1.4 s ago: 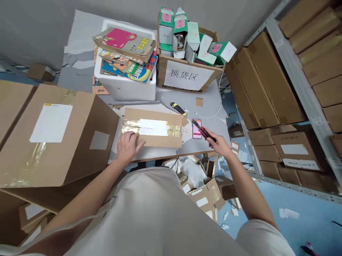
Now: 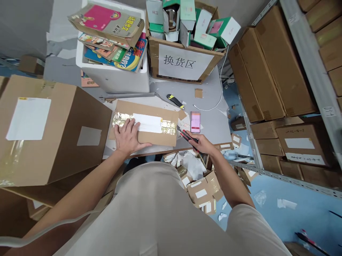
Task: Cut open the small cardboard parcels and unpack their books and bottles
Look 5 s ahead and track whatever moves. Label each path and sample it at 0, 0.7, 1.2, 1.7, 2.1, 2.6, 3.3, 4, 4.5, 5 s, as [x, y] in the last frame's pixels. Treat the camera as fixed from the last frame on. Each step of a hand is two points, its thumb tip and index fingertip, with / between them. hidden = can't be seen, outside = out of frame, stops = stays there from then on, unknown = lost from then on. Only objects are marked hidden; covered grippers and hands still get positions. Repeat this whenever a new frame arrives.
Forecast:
small cardboard parcel: [145, 124] [145, 122] [142, 118] [141, 119] [143, 119] [143, 122] [140, 122] stops
red and black utility knife: [188, 138] [194, 147] [172, 110] [173, 132] [164, 155] [182, 114] [182, 128] [180, 130] [179, 141] [192, 142]
left hand: [152, 142]/[140, 121] [135, 121]/[124, 106] [109, 128]/[111, 129] [120, 128]/[119, 127] [132, 87]/[137, 88] [117, 132]/[108, 130] [145, 141]/[133, 116] stops
right hand: [187, 138]/[182, 128] [193, 145]/[192, 143] [174, 109]/[175, 109] [171, 130]/[173, 130] [167, 152]/[166, 149] [181, 112]/[181, 111] [180, 129]/[181, 117] [178, 138]/[179, 125] [179, 143]/[180, 130] [189, 148]/[195, 136]

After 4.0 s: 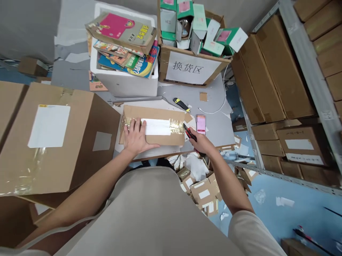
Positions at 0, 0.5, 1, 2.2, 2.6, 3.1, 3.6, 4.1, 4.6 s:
small cardboard parcel: [153, 127] [153, 129] [154, 128] [153, 126] [152, 128] [153, 135] [156, 133] stops
red and black utility knife: [191, 136] [190, 148] [203, 151] [180, 155] stops
left hand: [158, 145]/[145, 122] [159, 144]/[144, 122] [158, 145]/[145, 123] [151, 157]/[150, 138] [121, 145]/[130, 113] [121, 132]/[128, 114] [155, 141]/[151, 128] [117, 140]/[133, 106] [125, 144]/[131, 107]
right hand: [189, 143]/[189, 130] [191, 148]/[191, 135] [200, 153]/[204, 141] [171, 100]/[172, 94] [172, 140]/[169, 127] [170, 157]/[169, 152] [163, 136]/[163, 137] [175, 153]/[177, 124] [171, 135]/[168, 120]

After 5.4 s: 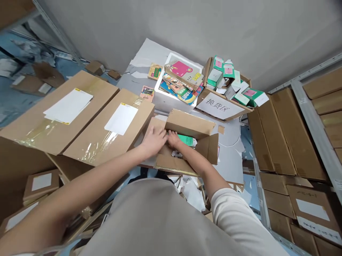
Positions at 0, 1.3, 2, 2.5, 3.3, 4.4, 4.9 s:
small cardboard parcel: [183, 144] [193, 127] stops
green and white bottle box: [184, 141] [179, 156] [176, 152] [176, 153] [173, 150] [172, 149] [169, 149]
left hand: [155, 150]/[167, 137] [167, 160]/[170, 146] [175, 157]/[174, 144] [177, 160]/[181, 146] [172, 159]/[173, 151] [174, 160]/[169, 151] [174, 161]/[173, 142]
right hand: [169, 141]/[166, 137] [177, 161]/[180, 156] [175, 164]/[176, 161] [178, 160]/[176, 146] [177, 160]/[181, 155] [176, 152]/[177, 154] [173, 152]/[172, 150]

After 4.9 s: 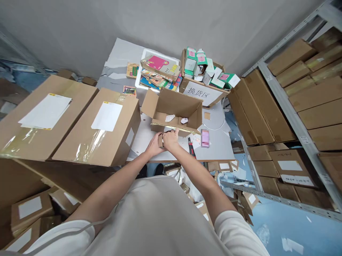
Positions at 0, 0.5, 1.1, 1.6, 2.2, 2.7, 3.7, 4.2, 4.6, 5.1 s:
green and white bottle box: [162, 142] [160, 137] [165, 153] [165, 153] [165, 153] [165, 153] [168, 151] [170, 152] [169, 153] [166, 149]
pale blue bottle with steel cap: [164, 140] [176, 132] [177, 123] [175, 118] [181, 118] [186, 116] [195, 122] [197, 125] [186, 136] [188, 135]
left hand: [168, 149]/[163, 132] [166, 149]/[158, 133] [170, 139]/[159, 126] [154, 129]/[165, 126] [162, 130]/[168, 127] [173, 136]/[171, 128] [174, 149]/[174, 144] [173, 159]/[180, 149] [169, 152]/[167, 138] [169, 152]/[165, 138]
right hand: [164, 140]/[164, 139] [181, 131]/[182, 121] [193, 110]/[192, 105] [197, 104]/[193, 101] [197, 105]/[192, 100] [203, 109]/[198, 97] [208, 121]/[207, 110] [213, 125]/[208, 107] [199, 139]/[199, 121] [192, 146]/[190, 127]

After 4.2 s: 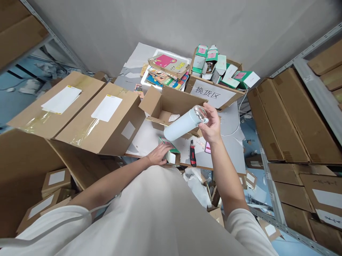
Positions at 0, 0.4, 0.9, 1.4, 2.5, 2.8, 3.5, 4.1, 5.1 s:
green and white bottle box: [170, 152] [169, 153] [165, 148] [168, 149] [163, 144] [161, 146] [165, 144] stops
pale blue bottle with steel cap: [185, 124] [175, 136] [173, 134] [163, 136] [163, 138] [160, 143] hidden hidden hidden
left hand: [166, 160]/[175, 150] [163, 151]/[163, 137] [162, 152]/[161, 136] [162, 151]/[164, 136] [160, 148]/[159, 135] [159, 153]/[159, 138] [160, 152]/[160, 141] [161, 155]/[158, 139] [151, 149]/[153, 135]
right hand: [200, 126]/[202, 105] [188, 141]/[194, 122] [176, 147]/[175, 125] [168, 148]/[160, 128] [157, 142]/[168, 134] [155, 147]/[165, 136] [167, 150]/[165, 139] [165, 147]/[162, 142] [160, 150]/[164, 141]

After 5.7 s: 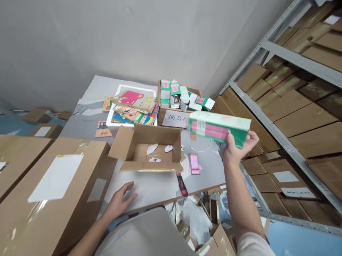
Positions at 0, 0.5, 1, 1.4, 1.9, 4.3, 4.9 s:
small cardboard parcel: [153, 149] [154, 150] [157, 144] [156, 147] [155, 147] outside hidden
green and white bottle box: [219, 129] [202, 89] [195, 93] stops
left hand: [136, 192]/[135, 184] [135, 169]/[138, 153] [146, 157]/[138, 148] [146, 159]/[138, 148] [137, 168]/[95, 163] outside/[231, 236] [149, 203]/[145, 194]
right hand: [227, 136]/[243, 132] [203, 90]/[211, 90] [194, 102]/[200, 101] [200, 104]/[202, 102] [184, 161]/[186, 153] outside [184, 194]/[182, 190]

